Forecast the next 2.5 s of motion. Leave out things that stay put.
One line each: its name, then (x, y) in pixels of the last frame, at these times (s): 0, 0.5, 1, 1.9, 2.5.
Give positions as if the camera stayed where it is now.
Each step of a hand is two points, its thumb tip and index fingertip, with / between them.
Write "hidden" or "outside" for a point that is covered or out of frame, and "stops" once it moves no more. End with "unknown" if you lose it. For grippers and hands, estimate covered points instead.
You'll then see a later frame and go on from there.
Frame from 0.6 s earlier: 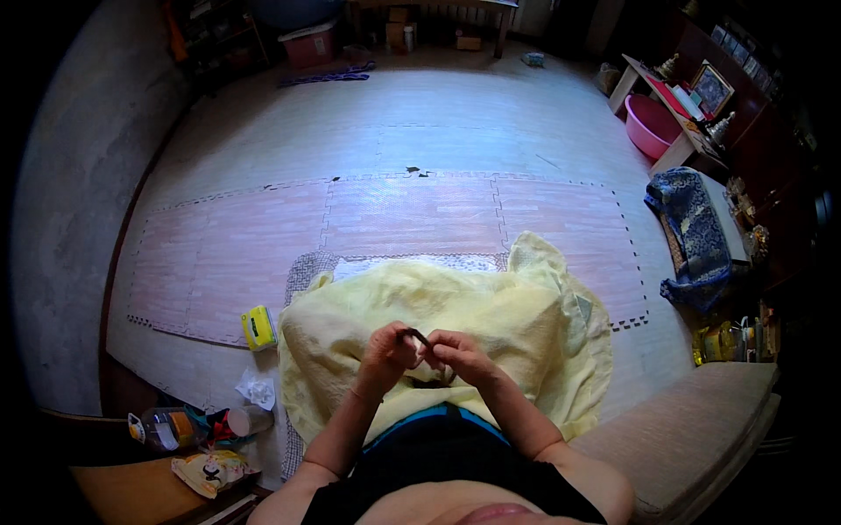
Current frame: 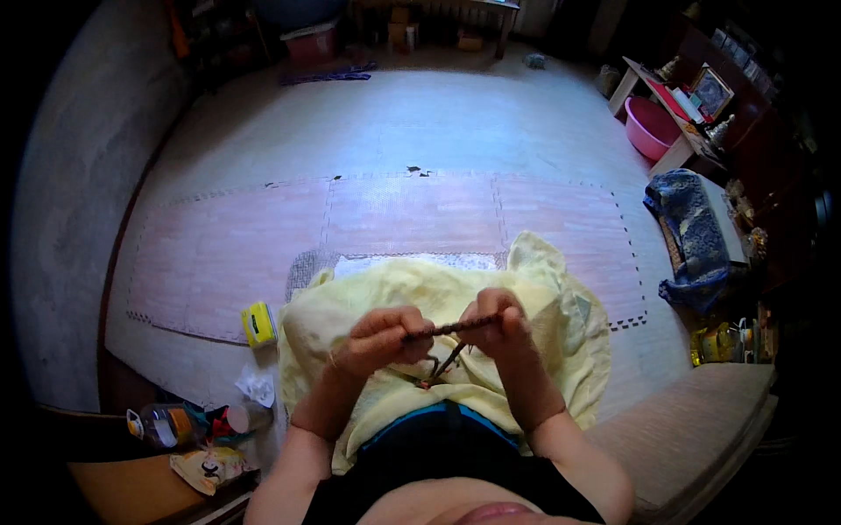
dark brown prayer bead string: (449, 329) (340, 290) (369, 298) (453, 331) (427, 338)
left hand: (385, 323)/(409, 337) (152, 254)/(162, 279) (260, 242)/(283, 235) (440, 338)/(449, 336) (385, 324)/(403, 328)
right hand: (516, 312)/(483, 328) (516, 291)/(499, 304) (477, 305)/(475, 308) (485, 309)/(467, 324) (464, 353)/(446, 355)

